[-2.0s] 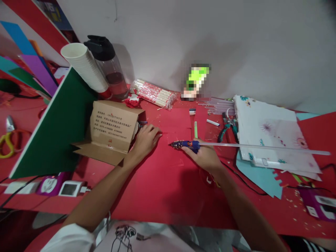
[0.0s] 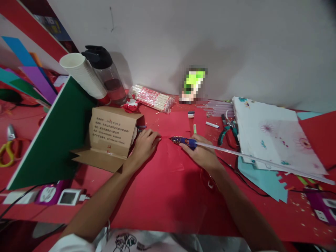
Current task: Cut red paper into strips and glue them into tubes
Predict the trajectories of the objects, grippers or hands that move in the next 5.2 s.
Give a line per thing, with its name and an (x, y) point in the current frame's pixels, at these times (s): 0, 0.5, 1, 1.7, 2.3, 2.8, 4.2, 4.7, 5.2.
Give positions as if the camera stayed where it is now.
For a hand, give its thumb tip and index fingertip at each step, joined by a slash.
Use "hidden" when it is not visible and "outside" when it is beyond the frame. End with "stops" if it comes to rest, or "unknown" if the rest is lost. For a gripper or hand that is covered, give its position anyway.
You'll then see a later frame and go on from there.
blue hot glue gun: (189, 143) (190, 144) (193, 148) (192, 149) (197, 148) (200, 152) (204, 159) (196, 164) (205, 161)
right hand: (180, 143)/(189, 148) (181, 143)/(191, 148) (184, 147)/(195, 152) (183, 149)/(191, 153) (187, 148)/(198, 153) (190, 152)/(202, 156) (195, 159)/(203, 166) (186, 165)/(196, 170) (197, 162)/(206, 169)

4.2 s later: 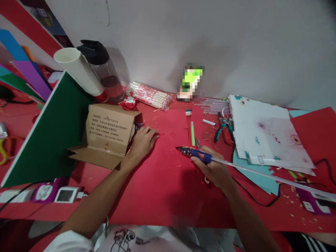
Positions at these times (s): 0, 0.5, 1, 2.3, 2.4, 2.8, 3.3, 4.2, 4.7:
blue hot glue gun: (201, 155) (193, 160) (202, 157) (227, 150) (230, 147) (223, 134) (219, 127) (213, 124) (212, 123)
left hand: (158, 136)/(157, 135) (158, 136)/(157, 136) (158, 136)/(157, 135) (158, 136)/(157, 135) (157, 136)/(157, 135) (159, 139)/(157, 136) (150, 148)/(152, 138) (145, 155)/(139, 136) (150, 156)/(146, 138)
right hand: (192, 155)/(199, 162) (184, 161)/(193, 166) (194, 158)/(202, 165) (219, 158)/(223, 164) (217, 156)/(224, 160) (216, 143)/(219, 144) (211, 136)/(219, 143) (207, 128)/(212, 139) (211, 127)/(214, 129)

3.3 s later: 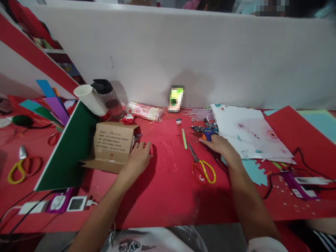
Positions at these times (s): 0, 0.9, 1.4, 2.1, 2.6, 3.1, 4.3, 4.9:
blue hot glue gun: (208, 132) (202, 130) (199, 129) (203, 131) stops
left hand: (149, 155)/(150, 146) (145, 162)/(140, 145) (150, 160)/(145, 146) (157, 163)/(160, 155) (160, 163)/(160, 151) (163, 164)/(161, 152) (161, 164)/(165, 155) (163, 164)/(164, 154)
right hand: (200, 140)/(209, 145) (196, 133)/(203, 142) (196, 131)/(200, 133) (177, 141)/(173, 140) (178, 140)/(173, 139) (178, 140)/(173, 140) (178, 140)/(172, 139) (178, 146)/(177, 147)

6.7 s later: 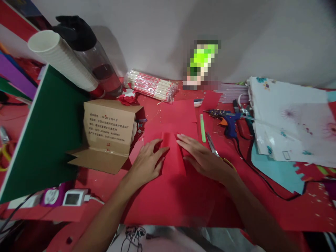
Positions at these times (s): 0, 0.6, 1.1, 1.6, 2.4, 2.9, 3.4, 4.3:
left hand: (162, 158)/(168, 148) (162, 157)/(166, 147) (161, 156)/(166, 147) (159, 155)/(165, 146) (158, 155)/(165, 147) (165, 165)/(165, 148) stops
right hand: (185, 157)/(174, 142) (176, 163)/(169, 145) (175, 164)/(167, 146) (173, 164)/(167, 145) (179, 151)/(178, 130) (180, 155)/(183, 136) (182, 153)/(183, 135) (183, 146)/(181, 133)

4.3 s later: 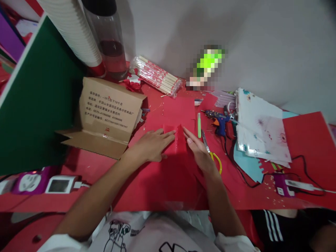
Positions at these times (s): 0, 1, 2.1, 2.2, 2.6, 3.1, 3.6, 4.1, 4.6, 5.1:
small red paper sheet for a tube: (176, 143) (173, 144) (171, 145) (171, 145) (170, 144) (168, 145) stops
left hand: (164, 156)/(172, 143) (163, 156)/(174, 140) (159, 154)/(166, 149) (159, 155)/(166, 149) (157, 155)/(164, 151) (155, 154)/(163, 151) (154, 151)/(162, 149) (155, 152)/(164, 145) stops
right hand: (185, 137)/(182, 127) (176, 136)/(177, 125) (181, 148)/(182, 130) (181, 152)/(182, 132) (181, 152)/(183, 134) (178, 152)/(177, 135) (174, 151)/(171, 134) stops

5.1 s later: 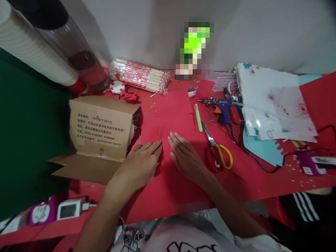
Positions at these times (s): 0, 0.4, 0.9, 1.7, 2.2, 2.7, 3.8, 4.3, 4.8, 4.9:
small red paper sheet for a tube: (165, 148) (165, 148) (167, 148) (168, 150) (174, 152) (192, 145) (197, 66) (206, 71) (209, 81) (210, 81)
left hand: (155, 161)/(162, 148) (156, 160)/(162, 148) (163, 144)/(169, 130) (164, 144)/(167, 130) (165, 137)/(166, 126) (180, 122)/(172, 122) (186, 59)/(173, 56) (194, 69)/(181, 70) (202, 91)/(186, 84) (203, 91)/(188, 85)
right hand: (173, 153)/(166, 137) (172, 153)/(166, 136) (171, 152)/(165, 137) (173, 180)/(169, 152) (179, 155)/(177, 130) (192, 130)/(171, 133) (228, 76)/(233, 70) (223, 86)/(220, 74) (219, 91)/(216, 99) (222, 89)/(215, 95)

